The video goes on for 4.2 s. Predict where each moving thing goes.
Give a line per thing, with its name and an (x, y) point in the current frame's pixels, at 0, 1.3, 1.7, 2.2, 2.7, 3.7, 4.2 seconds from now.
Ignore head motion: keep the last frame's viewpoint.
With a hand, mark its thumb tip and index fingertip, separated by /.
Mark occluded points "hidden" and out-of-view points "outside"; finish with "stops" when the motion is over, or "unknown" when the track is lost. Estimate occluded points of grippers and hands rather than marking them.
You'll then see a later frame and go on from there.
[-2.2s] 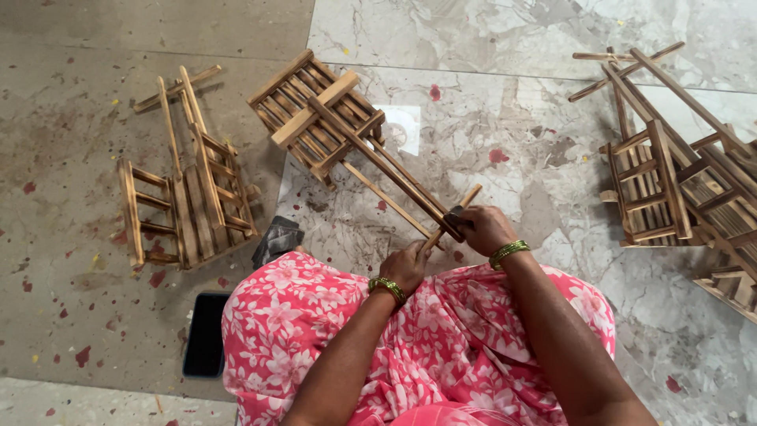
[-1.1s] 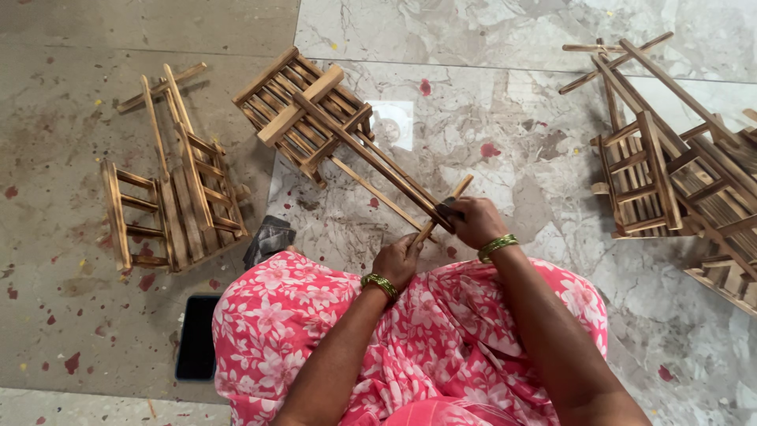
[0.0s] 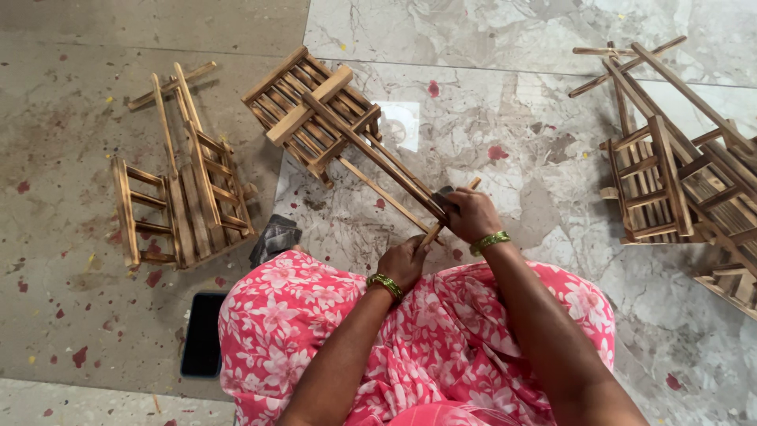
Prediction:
dark sandpaper piece with tan backing: (444, 198) (462, 207) (455, 207) (457, 206) (458, 207) (462, 207) (451, 217)
left hand: (427, 245)/(426, 237) (430, 240)/(427, 232) (432, 243)/(430, 236) (433, 244)/(430, 235) (432, 243)/(430, 236) (438, 249)/(440, 233) (440, 240)/(443, 228)
right hand: (444, 203)/(440, 202) (471, 216)/(469, 208) (463, 213)/(456, 205) (465, 214)/(458, 203) (464, 216)/(459, 205) (456, 225)/(456, 220) (448, 229)/(445, 228)

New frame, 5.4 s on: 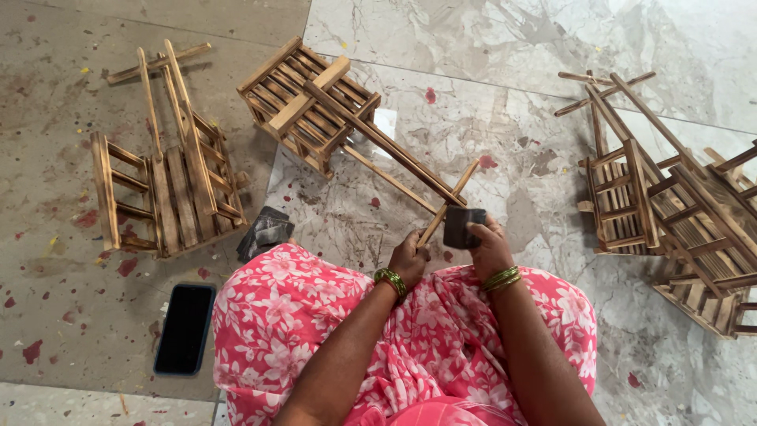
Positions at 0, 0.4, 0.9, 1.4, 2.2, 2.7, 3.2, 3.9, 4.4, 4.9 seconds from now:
dark sandpaper piece with tan backing: (464, 227) (429, 232) (447, 225) (445, 231) (453, 224) (457, 231) (452, 224) (455, 217) (466, 221) (449, 210)
dark sandpaper piece with tan backing: hidden hidden hidden hidden hidden (440, 221) (428, 212) (426, 211) (432, 217) (419, 210)
left hand: (429, 244)/(429, 231) (428, 245)/(429, 232) (425, 247)/(428, 217) (430, 241)/(431, 247) (438, 247)/(439, 231) (439, 242)/(433, 222) (422, 229)/(428, 222) (417, 227)/(427, 225) (408, 222)/(420, 219) (402, 219)/(412, 216)
right hand: (469, 220)/(464, 210) (446, 246)/(433, 236) (441, 232)/(440, 220) (444, 229)/(446, 221) (457, 232)/(462, 230) (465, 238)/(464, 234) (465, 232)/(465, 226) (460, 232)/(482, 211) (458, 234)/(483, 204) (428, 241)/(473, 203)

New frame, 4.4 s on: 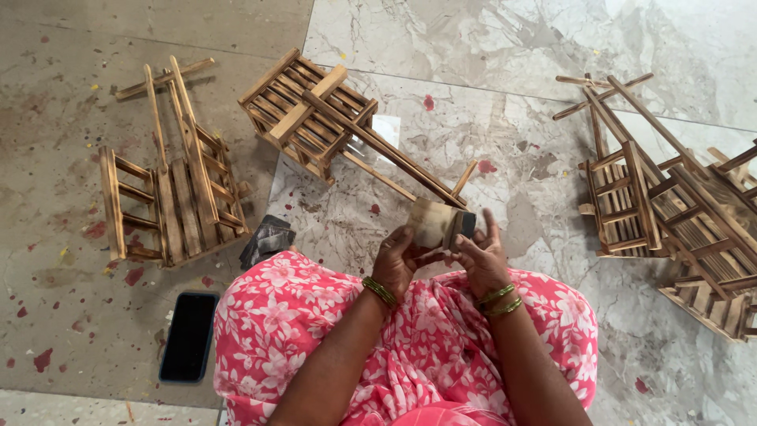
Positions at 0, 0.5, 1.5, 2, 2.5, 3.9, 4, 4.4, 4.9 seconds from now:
dark sandpaper piece with tan backing: (466, 226) (449, 215) (519, 228) (536, 265) stops
dark sandpaper piece with tan backing: (433, 222) (420, 216) (416, 217) (444, 233) (482, 203) (432, 226) (431, 226) (416, 238) (421, 233)
left hand: (408, 228)/(421, 225) (402, 225)/(413, 222) (406, 228)/(401, 212) (430, 249)/(432, 237) (439, 255)/(422, 252) (415, 218)/(432, 230) (425, 219)/(430, 229) (403, 229)/(415, 245) (417, 239)/(426, 235)
right hand: (459, 239)/(484, 208) (429, 246)/(473, 208) (523, 209)/(530, 198) (451, 228)/(441, 227) (471, 197)/(472, 194) (452, 234)/(445, 237) (455, 242)/(444, 234) (429, 248)/(423, 231) (431, 247)/(422, 239)

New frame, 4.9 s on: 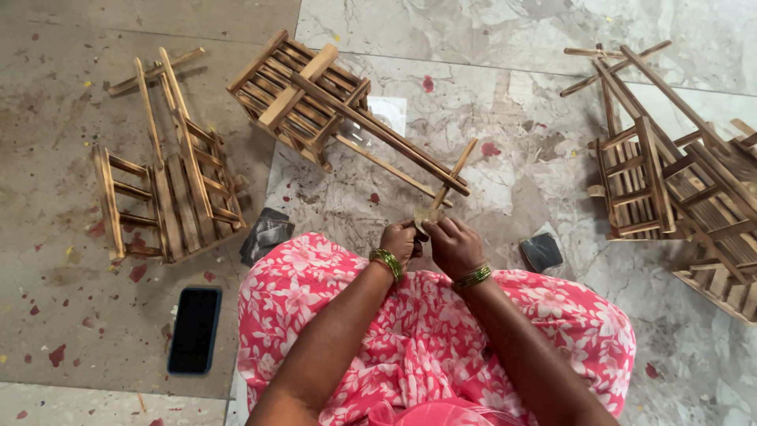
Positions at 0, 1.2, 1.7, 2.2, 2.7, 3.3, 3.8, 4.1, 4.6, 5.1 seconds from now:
dark sandpaper piece with tan backing: (541, 252) (541, 252) (541, 252) (541, 252) (541, 252) (475, 220) (488, 209) (488, 211) (428, 222) (483, 205)
dark sandpaper piece with tan backing: (425, 220) (443, 213) (434, 228) (445, 216) (477, 211) (432, 257) (348, 237) (293, 224) (305, 228) (305, 228)
left hand: (420, 226)/(430, 221) (434, 217)/(446, 212) (429, 225)/(441, 223) (408, 201)/(437, 221) (407, 200)/(441, 215) (409, 212)/(419, 215) (389, 269)/(402, 259) (339, 231)/(330, 216) (421, 227)/(434, 213) (438, 211)/(440, 202)
right hand: (434, 234)/(425, 226) (442, 217)/(435, 212) (441, 231)/(431, 223) (445, 231)/(434, 221) (487, 212)/(477, 210) (474, 216)/(471, 207) (482, 202)/(481, 194) (484, 203)/(485, 198) (430, 233)/(429, 233) (480, 209)/(485, 208)

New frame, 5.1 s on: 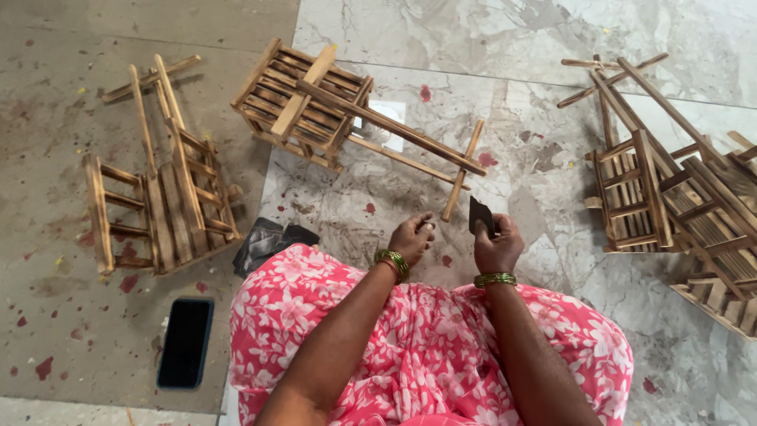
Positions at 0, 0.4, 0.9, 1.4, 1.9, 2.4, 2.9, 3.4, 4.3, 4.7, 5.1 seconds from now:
dark sandpaper piece with tan backing: (480, 217) (442, 228) (448, 226) (457, 225) (450, 232) (463, 230) (455, 217) (465, 214) (455, 211) (485, 212) (454, 208)
left hand: (435, 220)/(438, 211) (441, 207)/(447, 217) (446, 215)/(451, 222) (452, 224)/(456, 228) (449, 224)/(453, 226) (449, 223)/(453, 223) (446, 223)/(452, 224) (437, 220)/(449, 225) (443, 224)/(452, 222) (437, 235)/(443, 229) (427, 236)/(408, 220)
right hand: (477, 218)/(482, 217) (447, 236)/(445, 227) (454, 236)/(452, 229) (461, 230)/(457, 228) (456, 240)/(453, 237) (465, 233)/(465, 229) (459, 231)/(456, 224) (469, 222)/(468, 216) (462, 220)/(453, 214) (484, 217)/(485, 212) (461, 213)/(457, 208)

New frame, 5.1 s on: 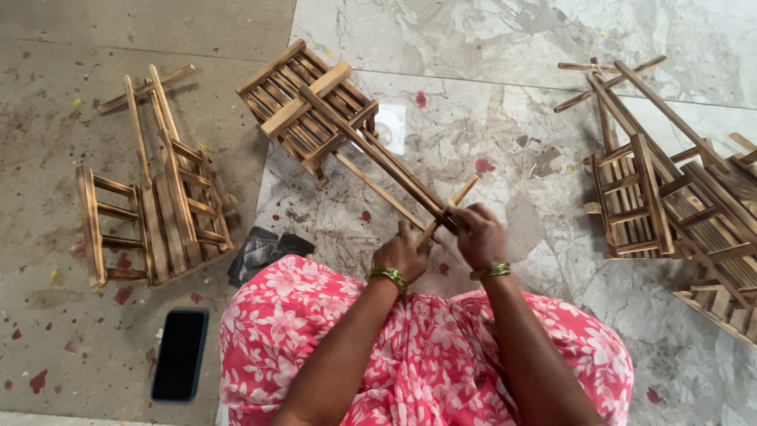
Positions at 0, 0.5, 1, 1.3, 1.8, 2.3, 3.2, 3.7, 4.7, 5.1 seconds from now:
dark sandpaper piece with tan backing: (451, 214) (457, 207) (462, 212) (473, 205) (450, 219) (469, 211) (454, 217) (441, 233) (459, 219) (461, 219)
left hand: (426, 243)/(406, 226) (428, 250)/(422, 231) (421, 258)/(422, 252) (421, 257)/(421, 247) stops
right hand: (460, 218)/(455, 213) (460, 218)/(450, 218) (464, 224)/(448, 226) (466, 217)/(461, 211) (454, 223)/(454, 219) (465, 221)/(465, 216) (455, 226)/(453, 222) (447, 237)/(443, 229) (457, 232)/(461, 227) (459, 233)/(462, 228)

